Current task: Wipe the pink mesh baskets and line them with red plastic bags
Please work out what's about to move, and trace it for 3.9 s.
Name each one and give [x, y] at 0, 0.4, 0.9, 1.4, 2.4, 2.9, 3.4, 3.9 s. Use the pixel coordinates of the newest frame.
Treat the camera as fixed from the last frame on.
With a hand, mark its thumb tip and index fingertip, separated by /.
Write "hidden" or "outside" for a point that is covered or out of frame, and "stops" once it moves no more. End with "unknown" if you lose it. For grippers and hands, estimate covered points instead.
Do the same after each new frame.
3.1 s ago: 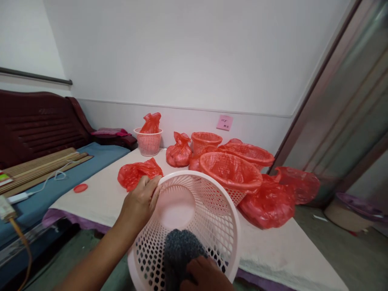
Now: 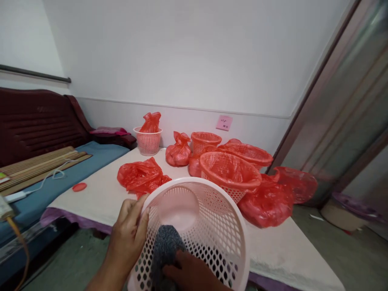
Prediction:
pale pink mesh basket: [190, 233] [194, 232] [207, 233] [199, 226] [194, 224] [195, 232] [203, 233] [199, 230]
gray speckled cleaning cloth: [167, 251] [194, 230] hidden hidden [159, 242] [198, 224] hidden hidden
left hand: [149, 211]/[152, 195] [161, 203]/[166, 187] [173, 209]/[178, 193] [169, 194]/[171, 181] [151, 212]/[151, 201] [160, 208]/[165, 191] [169, 209]/[173, 192] [164, 201]/[168, 186]
right hand: [171, 279]/[167, 271] [198, 240]/[196, 241] unknown

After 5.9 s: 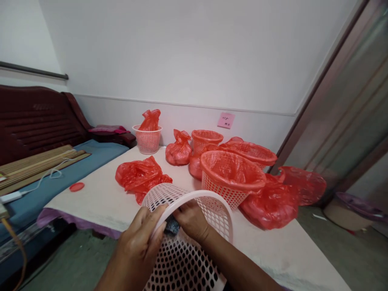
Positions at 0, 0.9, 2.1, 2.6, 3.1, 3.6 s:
pale pink mesh basket: [187, 238] [171, 234] [198, 240] [196, 241] [185, 240] [170, 228]
gray speckled cleaning cloth: [173, 224] [179, 252] [176, 231] [196, 215] [194, 236] [222, 248]
left hand: [161, 223]/[168, 203] [147, 196]/[151, 183] [159, 228]/[165, 206] [162, 227]/[168, 207] [148, 219]/[152, 200] [131, 211]/[132, 200]
right hand: [174, 213]/[171, 206] [188, 275]/[192, 273] [184, 238]/[181, 236] [204, 215]/[200, 212] [207, 227]/[200, 220] [237, 252]/[228, 235]

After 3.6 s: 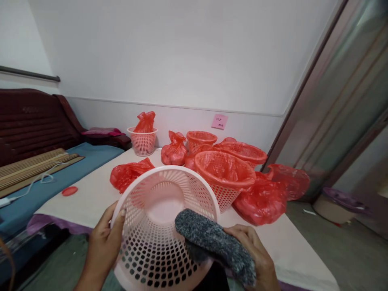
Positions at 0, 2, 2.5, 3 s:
pale pink mesh basket: [165, 226] hidden [155, 228] hidden
gray speckled cleaning cloth: [213, 242] hidden [198, 238] [181, 206]

